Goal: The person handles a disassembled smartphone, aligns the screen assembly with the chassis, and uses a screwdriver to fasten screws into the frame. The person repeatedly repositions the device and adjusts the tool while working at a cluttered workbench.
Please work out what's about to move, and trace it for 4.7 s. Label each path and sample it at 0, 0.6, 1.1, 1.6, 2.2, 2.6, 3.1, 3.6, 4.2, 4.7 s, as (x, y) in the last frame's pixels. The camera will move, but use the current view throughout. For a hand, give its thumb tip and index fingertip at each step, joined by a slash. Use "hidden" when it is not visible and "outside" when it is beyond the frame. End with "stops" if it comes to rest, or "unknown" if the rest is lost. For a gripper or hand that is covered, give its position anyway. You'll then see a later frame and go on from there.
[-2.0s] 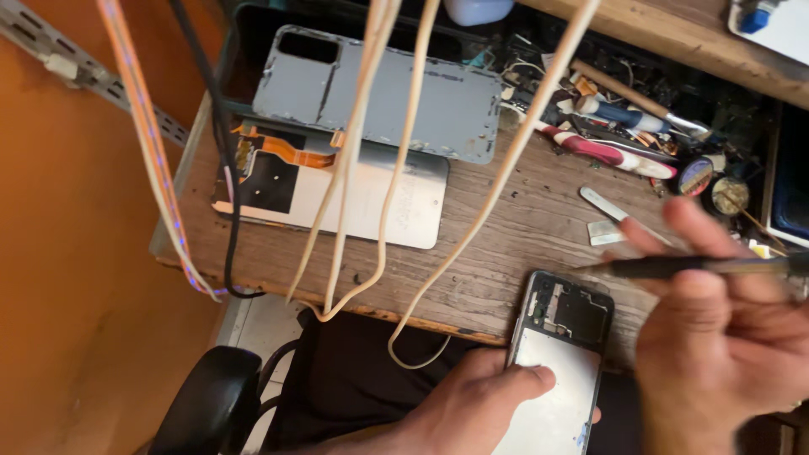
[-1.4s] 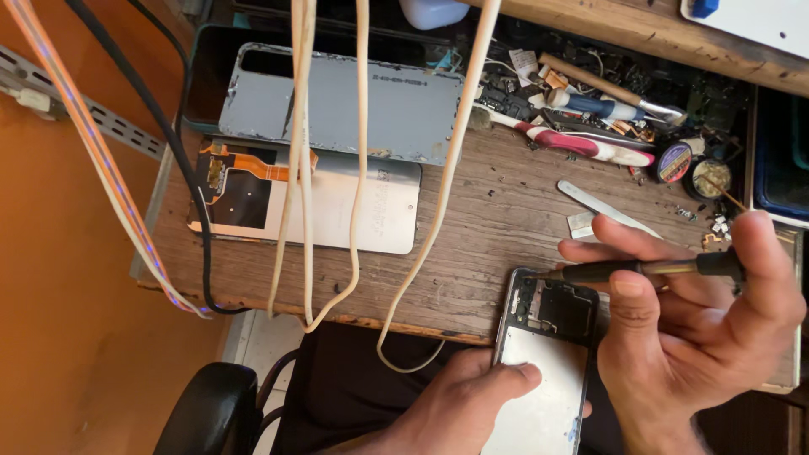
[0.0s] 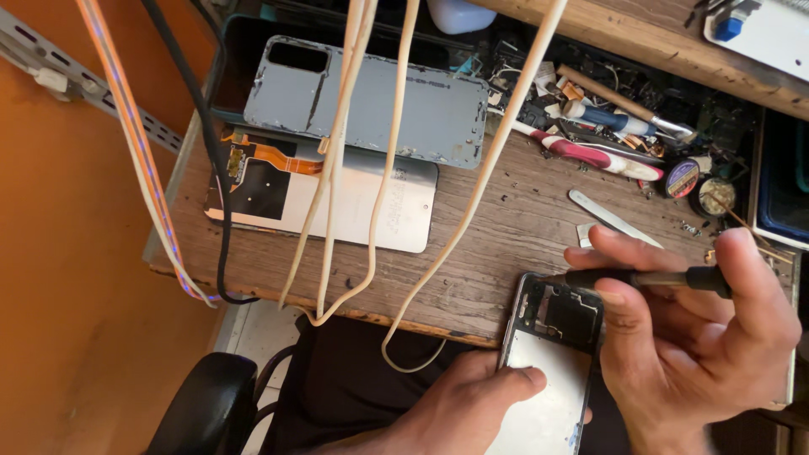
black precision screwdriver: (638, 278) (634, 266) (611, 280) (619, 266) (620, 267) (634, 265) (644, 276) (691, 266) (587, 201) (655, 296)
left hand: (537, 379)/(571, 389) (533, 376)/(570, 394) (535, 379)/(574, 398) (540, 376)/(571, 391) (543, 373)/(582, 396) (543, 371)/(578, 393) (544, 372)/(578, 392) (546, 372)/(581, 395) (544, 372)/(577, 373) (543, 371)/(576, 377)
right hand: (608, 288)/(718, 261) (613, 274)/(719, 218) (594, 291)/(663, 229) (587, 276)/(684, 206) (589, 277)/(663, 206) (588, 278)/(702, 219) (595, 266)/(712, 206) (682, 254)/(791, 197) (571, 210)/(566, 188) (626, 306)/(647, 295)

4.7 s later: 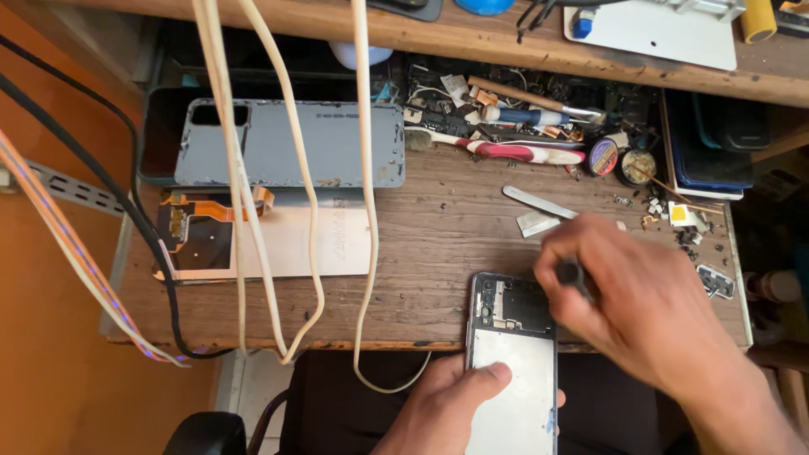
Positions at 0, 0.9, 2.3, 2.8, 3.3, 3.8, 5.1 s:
black precision screwdriver: (571, 274) (554, 321) (542, 337) (550, 352) (544, 354) (540, 365) (617, 309)
left hand: (499, 365)/(535, 364) (496, 359)/(533, 373) (495, 361)/(527, 378) (490, 362)/(527, 379) (491, 360)/(518, 377) (493, 358)/(516, 379) (505, 357)/(545, 372)
right hand: (550, 288)/(564, 275) (561, 328)/(531, 306) (516, 324)/(520, 311) (530, 334)/(520, 313) (529, 348)/(518, 315) (550, 369)/(508, 323) (594, 311)/(656, 286)

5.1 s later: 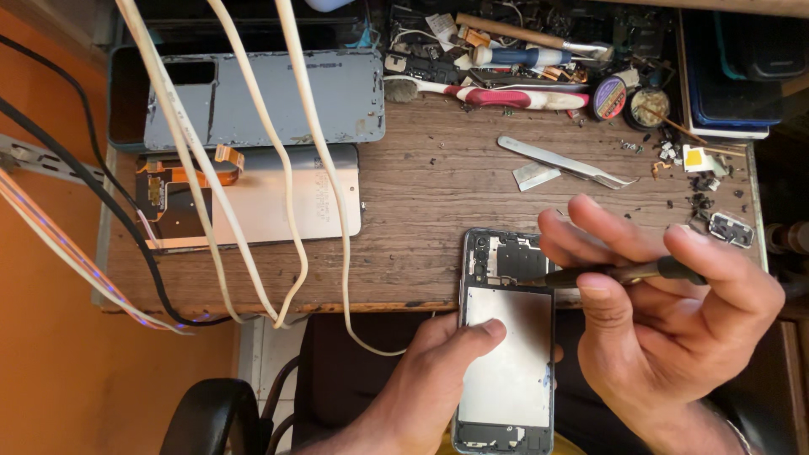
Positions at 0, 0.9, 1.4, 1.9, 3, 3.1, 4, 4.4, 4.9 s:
disassembled smartphone chassis: (506, 341) hidden hidden hidden (522, 349) (523, 348) (518, 349) stops
black precision screwdriver: (613, 274) hidden hidden hidden (477, 173) (480, 171) (632, 287) (619, 297) (613, 296)
left hand: (496, 327)/(539, 341) (553, 258)/(558, 254) unknown
right hand: (588, 277)/(657, 248) outside outside (681, 253)/(692, 165) (487, 180)/(450, 164) (484, 176)/(447, 162) (577, 284)/(588, 272) (585, 306)/(571, 287) (616, 309)/(580, 286)

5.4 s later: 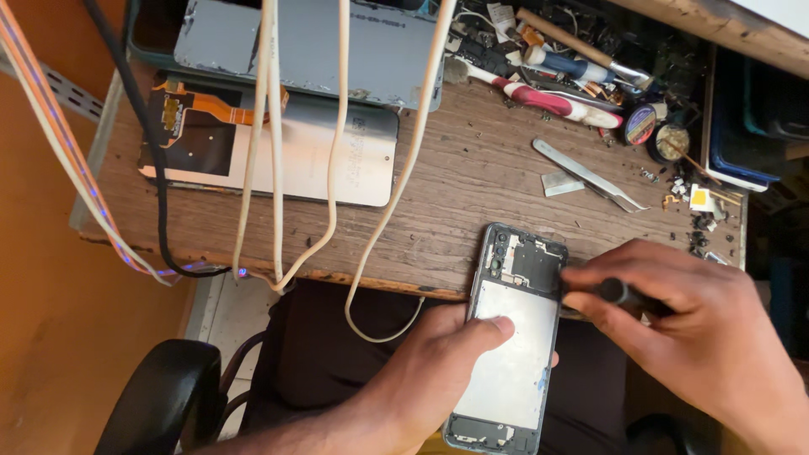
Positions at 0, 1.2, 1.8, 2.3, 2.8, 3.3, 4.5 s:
black precision screwdriver: (616, 292) (705, 311) (699, 320) (663, 300) (662, 297) (649, 309) (527, 147)
right hand: (608, 307)/(592, 272) (724, 314)/outside (690, 322)/(794, 302) (628, 308)/(725, 222) (639, 304)/(706, 234) (631, 313)/(701, 253) (496, 154)/(494, 137)

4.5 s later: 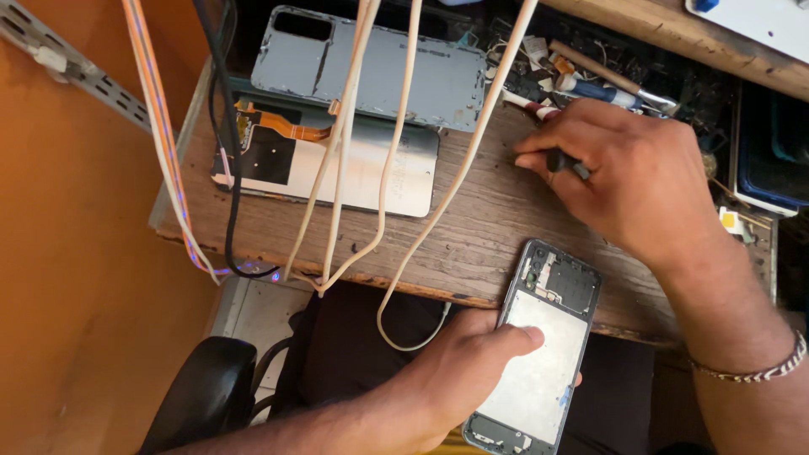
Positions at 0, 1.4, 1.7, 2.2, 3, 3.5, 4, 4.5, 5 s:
black precision screwdriver: (560, 162) (564, 281) (564, 292) (571, 296) (544, 337) (557, 329) (618, 280) (647, 270) (636, 272)
left hand: (537, 334)/(565, 355) (532, 337)/(536, 363) (528, 340)/(527, 365) (530, 341)/(521, 371) (528, 339)/(547, 360) (527, 336)/(545, 348) (530, 336)/(545, 359) stops
right hand: (530, 168)/(529, 152) (538, 300)/(536, 275) (552, 309)/(536, 279) (578, 313)/(542, 279) (570, 346)/(526, 290) (567, 341)/(526, 290) (612, 294)/(588, 262) (643, 284)/(754, 229) (628, 289)/(733, 230)

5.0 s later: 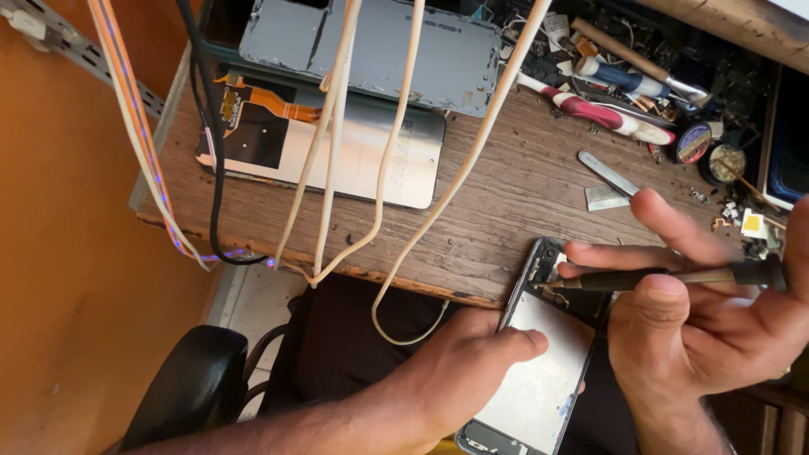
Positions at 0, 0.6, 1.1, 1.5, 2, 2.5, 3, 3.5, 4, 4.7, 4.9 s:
disassembled smartphone chassis: (536, 353) (539, 353) (538, 354) (539, 349) (536, 347) (546, 349) (543, 351) (549, 351) (573, 326) (586, 287) (584, 287)
black precision screwdriver: (664, 278) (664, 281) (634, 277) (644, 276) (625, 286) (591, 154) (579, 154) (746, 365) outside outside outside
left hand: (539, 336)/(556, 360) (542, 338)/(553, 363) (544, 339)/(568, 357) (545, 337)/(571, 362) (544, 336)/(567, 354) (543, 335)/(577, 349) (542, 337)/(573, 349) (545, 335)/(578, 350) (556, 268)/(626, 325) (571, 231)/(633, 270) (572, 233)/(632, 277)
right hand: (654, 296)/(779, 236) (643, 290)/(776, 233) (587, 296)/(695, 200) (585, 270)/(697, 201) (604, 289)/(672, 231) (555, 155)/(554, 130) (561, 164)/(580, 145) (680, 337)/(699, 327) (636, 433)/(661, 417) (588, 409)/(613, 406) (590, 410)/(602, 405)

